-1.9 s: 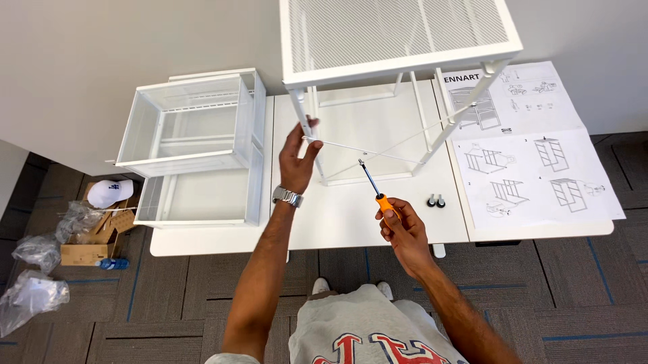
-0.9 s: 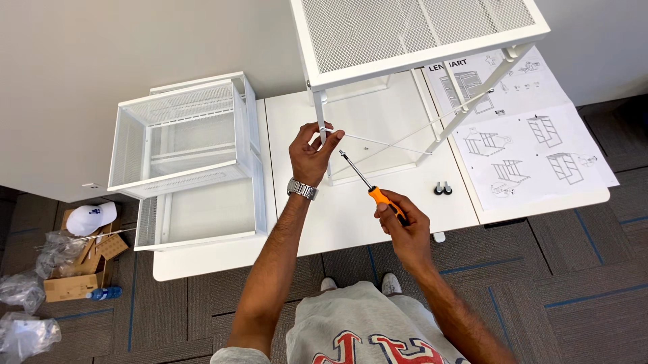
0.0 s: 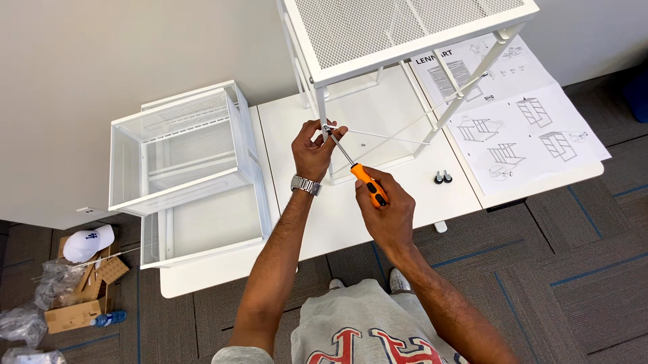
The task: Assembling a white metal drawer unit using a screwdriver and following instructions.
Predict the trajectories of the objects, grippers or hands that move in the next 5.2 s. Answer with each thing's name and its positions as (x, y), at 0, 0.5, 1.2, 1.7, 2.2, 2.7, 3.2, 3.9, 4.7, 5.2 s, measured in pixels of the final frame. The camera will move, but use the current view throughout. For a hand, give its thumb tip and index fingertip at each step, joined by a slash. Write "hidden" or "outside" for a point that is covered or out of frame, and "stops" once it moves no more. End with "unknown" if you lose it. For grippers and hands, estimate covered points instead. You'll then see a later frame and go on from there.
orange-handled screwdriver: (360, 173) (345, 174) (344, 176) (348, 173) stops
right hand: (359, 183)/(363, 170) (346, 186)/(351, 171) (341, 186)/(349, 174) (345, 183)/(358, 167) (348, 179)/(356, 167) (356, 171)/(352, 166) (361, 176)/(358, 171) (365, 176)/(342, 188) (357, 179)/(363, 170) (349, 185)/(355, 171)

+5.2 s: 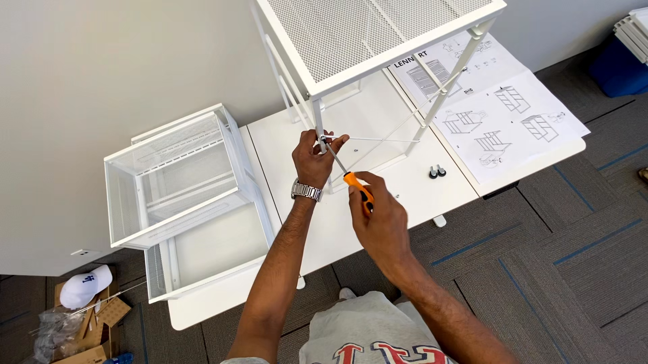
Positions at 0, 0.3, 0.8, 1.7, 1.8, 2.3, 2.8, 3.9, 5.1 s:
right hand: (353, 191)/(357, 177) (353, 191)/(358, 177) (360, 189)/(364, 175) (360, 182)/(362, 173) (352, 186)/(364, 171) (353, 186)/(361, 176) (353, 184)/(353, 181) (348, 183)/(356, 176) (351, 179)/(341, 172)

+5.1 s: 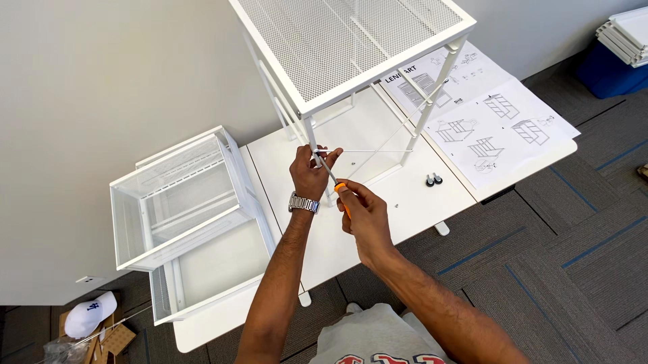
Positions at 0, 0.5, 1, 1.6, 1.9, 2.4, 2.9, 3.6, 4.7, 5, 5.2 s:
orange-handled screwdriver: (339, 187) (367, 180) (433, 198) (443, 207) (446, 203) (437, 191) (442, 185) (449, 176) (436, 175) stops
small metal screw: (396, 205) (396, 205) (396, 205) (385, 205) (381, 205) (410, 182) (422, 168) (436, 148) (427, 147) stops
left hand: (339, 150)/(323, 152) (335, 150)/(318, 153) (307, 188)/(286, 185) (393, 213)/(383, 209) (385, 214)/(383, 216) (394, 191)/(393, 189) (402, 179)/(403, 178) (397, 170)/(389, 164) (402, 157)/(397, 152) stops
right hand: (344, 190)/(335, 184) (372, 184)/(363, 178) (434, 205)/(430, 196) (446, 212)/(443, 208) (450, 208)/(446, 204) (443, 196)/(437, 189) (447, 190)/(439, 183) (455, 179)/(447, 176) (441, 177)/(436, 175) (436, 176)/(432, 174) (434, 176)/(430, 174)

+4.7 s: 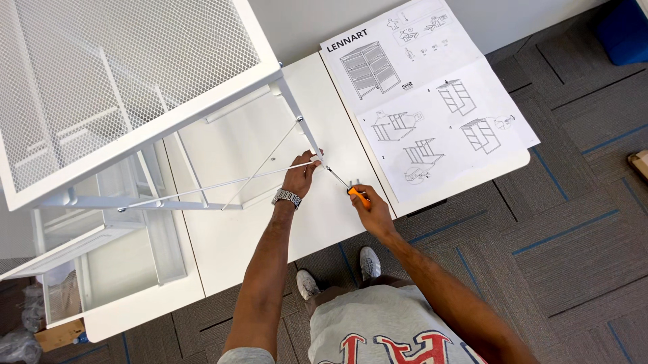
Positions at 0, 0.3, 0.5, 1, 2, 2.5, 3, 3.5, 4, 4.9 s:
right hand: (352, 195)/(352, 189) (347, 193)/(347, 187) (346, 192)/(346, 186) (345, 190)/(342, 187) (341, 195)/(347, 189) (344, 196)/(353, 190) (352, 188)/(348, 193) (346, 193)/(344, 199) (337, 198)/(346, 197) (347, 192)/(340, 198)

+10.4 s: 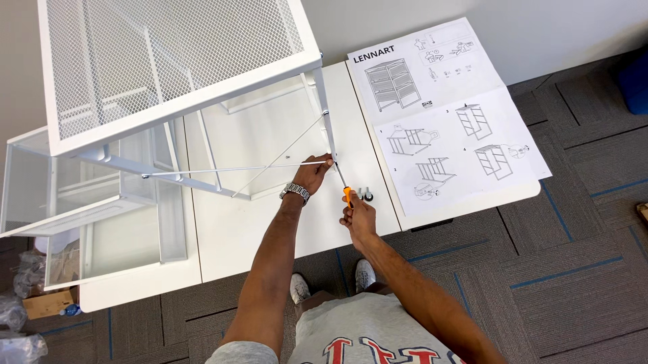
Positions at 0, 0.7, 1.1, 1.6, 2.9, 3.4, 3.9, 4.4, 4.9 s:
orange-handled screwdriver: (346, 190) (350, 193) (349, 208) (360, 213) (300, 224) (277, 234) (267, 234) (256, 239) (253, 232)
small metal screw: (288, 157) (288, 157) (288, 157) (287, 157) (267, 212) (243, 218) (235, 210) (224, 214) (222, 206)
left hand: (332, 159)/(333, 153) (331, 170)/(328, 169) (291, 191)/(292, 181) (294, 163)/(296, 158) (264, 207)/(270, 204) (249, 211)/(258, 209) (236, 210)/(235, 201) (247, 197)/(244, 185) (245, 196)/(245, 187)
right hand: (352, 190)/(342, 199) (351, 198)/(349, 197) (346, 216)/(352, 210) (359, 222)/(365, 218) (304, 232)/(304, 221) (281, 242)/(283, 232) (267, 240)/(272, 235) (253, 245)/(261, 239) (249, 237)/(258, 234)

